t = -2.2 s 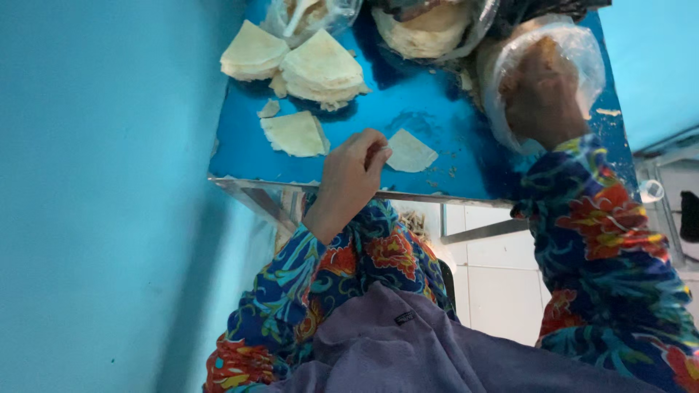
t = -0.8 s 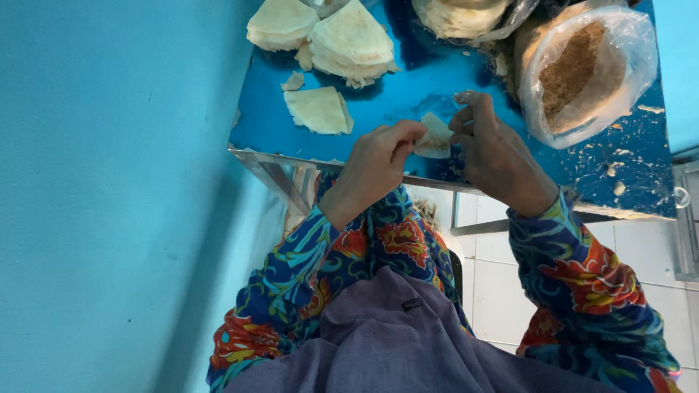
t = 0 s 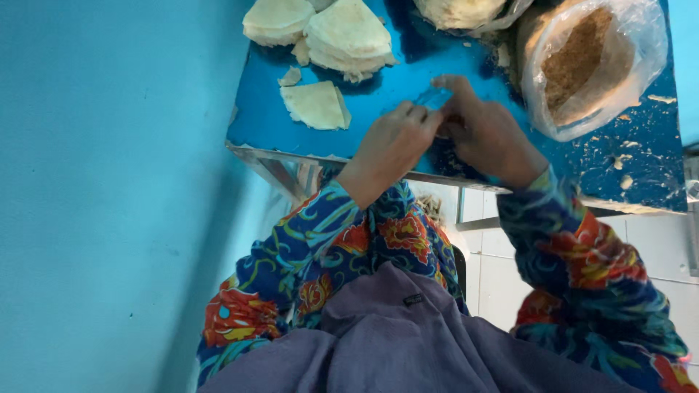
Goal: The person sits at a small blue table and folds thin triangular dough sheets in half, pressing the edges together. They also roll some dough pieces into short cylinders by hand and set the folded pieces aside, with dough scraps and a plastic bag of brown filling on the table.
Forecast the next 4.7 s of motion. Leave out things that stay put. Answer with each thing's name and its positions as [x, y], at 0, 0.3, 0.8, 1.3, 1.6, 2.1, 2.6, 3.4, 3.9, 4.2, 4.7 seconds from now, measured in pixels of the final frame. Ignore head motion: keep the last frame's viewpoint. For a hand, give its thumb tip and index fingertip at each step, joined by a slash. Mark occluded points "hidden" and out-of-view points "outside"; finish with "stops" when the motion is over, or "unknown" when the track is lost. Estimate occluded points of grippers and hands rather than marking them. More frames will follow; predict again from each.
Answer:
thin triangular dough sheet: [439, 116] [434, 114] [443, 108] [442, 95] [444, 91] hidden hidden hidden hidden hidden hidden
thin layered dough sheets: [317, 105] [317, 105] [317, 105] [317, 105] [317, 105] [334, 95] [340, 85] [555, 26] [449, 106] [411, 108] [413, 105]
left hand: [422, 133]/[428, 120] [418, 128]/[423, 120] [423, 128]/[429, 117] [431, 115]/[427, 102] [349, 95]/[344, 64] [329, 97]/[326, 79] [347, 87]/[341, 70] [351, 108]/[347, 81] [372, 87]/[385, 77] [358, 99]/[357, 80] [395, 116]/[399, 106]
right hand: [445, 127]/[440, 82] [444, 126]/[441, 93] [449, 123]/[451, 91] [461, 123]/[449, 79] [449, 94]/[453, 35] [475, 219]/[482, 193] [480, 214]/[483, 200] [531, 53]/[549, 1] [467, 99]/[468, 53] [431, 101]/[433, 36] [431, 108]/[432, 57]

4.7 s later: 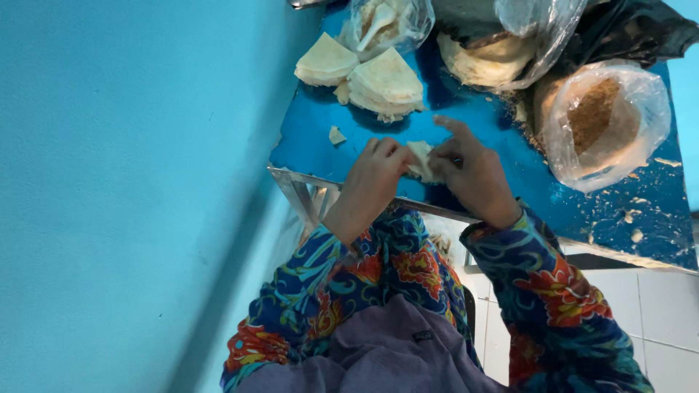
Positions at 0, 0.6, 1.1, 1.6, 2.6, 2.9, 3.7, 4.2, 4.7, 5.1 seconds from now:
thin layered dough sheets: [421, 160] [363, 152] stops
left hand: [403, 169]/[407, 160] [422, 187]/[433, 162] [446, 206]/[449, 178] [440, 224]/[448, 196] [434, 215]/[440, 193] [433, 209]/[438, 190] stops
right hand: [437, 165]/[441, 120] [503, 198]/[475, 156] [499, 200]/[503, 154] [533, 207]/[507, 168] [610, 215]/[582, 190] [660, 246]/[623, 208] [506, 186]/[470, 169] [481, 168]/[471, 151] [466, 188]/[452, 163] [582, 161]/[561, 150]

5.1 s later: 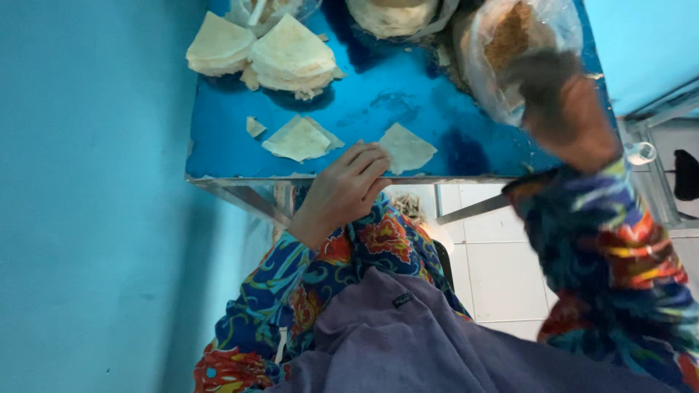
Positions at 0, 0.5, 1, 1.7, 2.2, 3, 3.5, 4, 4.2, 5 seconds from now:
thin triangular dough sheet: [405, 148] [405, 148] [405, 148] [403, 150] [403, 149] [406, 142] [403, 145] [400, 133] [400, 133] [413, 133]
left hand: [389, 184]/[388, 163] [384, 172]/[382, 153] [382, 157]/[366, 151] [381, 155]/[369, 157] [381, 167]/[391, 151] [393, 158]/[395, 146] [392, 140]/[390, 140] [386, 154]/[389, 145] [385, 162]/[383, 146] [300, 132]/[291, 123]
right hand: [517, 102]/[495, 96] [500, 75]/[494, 51] [499, 56]/[512, 36] [435, 150]/[432, 122] [429, 145]/[418, 111] [411, 145]/[397, 101] [409, 147]/[392, 98] [415, 149]/[403, 120] [419, 152]/[408, 117] [413, 138]/[425, 92]

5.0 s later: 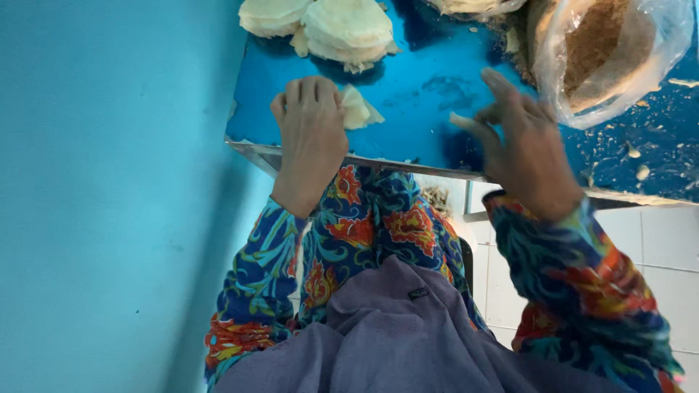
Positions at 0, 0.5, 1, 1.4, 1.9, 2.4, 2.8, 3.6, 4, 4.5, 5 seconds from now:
thin layered dough sheets: [356, 109] [340, 108] stops
thin triangular dough sheet: [465, 122] [515, 126] [514, 131] stops
thin triangular dough sheet: hidden [434, 126] [428, 129] [441, 96] [442, 148] stops
left hand: [342, 106]/[335, 95] [443, 128]/[429, 94] [421, 141]/[414, 133] [432, 111]/[440, 97] [428, 163]/[432, 152] [420, 166]/[432, 158] [423, 171]/[432, 156] [422, 172]/[427, 158] [420, 171]/[426, 159] [416, 170]/[422, 158] [417, 169]/[420, 160]
right hand: [464, 127]/[488, 77] [524, 127]/[542, 115] [455, 166]/[491, 101] [468, 109]/[469, 55] [660, 179]/[623, 158] [669, 174]/[642, 152] [444, 159]/[423, 130] [462, 146]/[438, 120] [454, 143]/[433, 119] [498, 165]/[462, 150] [560, 62]/[568, 29]

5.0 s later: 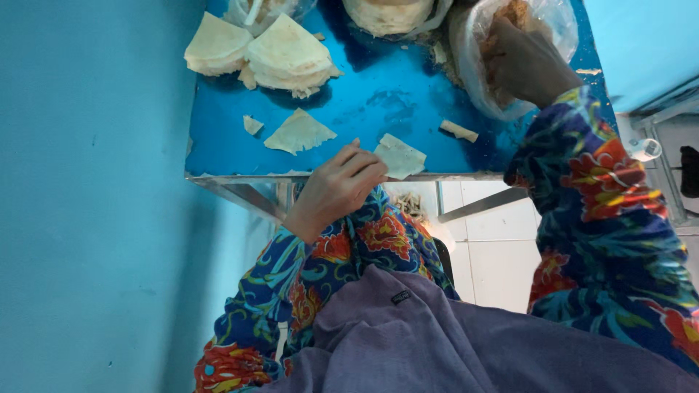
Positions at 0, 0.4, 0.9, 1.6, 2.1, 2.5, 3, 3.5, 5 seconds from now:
left hand: [382, 180]/[383, 171] [379, 179]/[381, 172] [382, 179]/[380, 170] [383, 174]/[379, 170] [379, 182]/[386, 164] [387, 179]/[391, 167] [387, 173]/[391, 161] [386, 158]/[388, 159] [387, 168]/[382, 141]
right hand: [492, 66]/[493, 38] [486, 78]/[489, 42] [480, 78]/[493, 35] [417, 169]/[413, 139] [418, 172]/[400, 151] [410, 187]/[411, 140] [405, 168]/[391, 119] [404, 157]/[384, 97] [414, 167]/[399, 132]

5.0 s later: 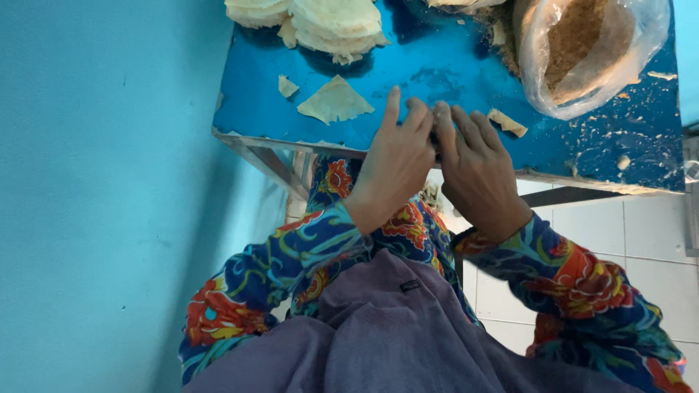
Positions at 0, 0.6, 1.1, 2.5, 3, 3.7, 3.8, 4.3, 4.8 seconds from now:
thin layered dough sheets: [335, 100] [346, 103] [429, 124] [424, 131] stops
thin triangular dough sheet: [433, 129] [461, 126] [499, 134] stops
left hand: [421, 147]/[420, 118] [347, 115]/[344, 112] [413, 166]/[416, 137] [401, 165]/[416, 138] [404, 162]/[418, 135] [402, 159]/[419, 138] [400, 162]/[416, 143] [405, 157]/[411, 143] [403, 156]/[398, 142]
right hand: [451, 150]/[442, 110] [460, 126]/[486, 76] [529, 141]/[542, 99] [690, 172]/[679, 149] [690, 168]/[686, 160] [413, 153]/[399, 111] [435, 125]/[407, 102] [470, 141]/[447, 121] [546, 45]/[548, 38]

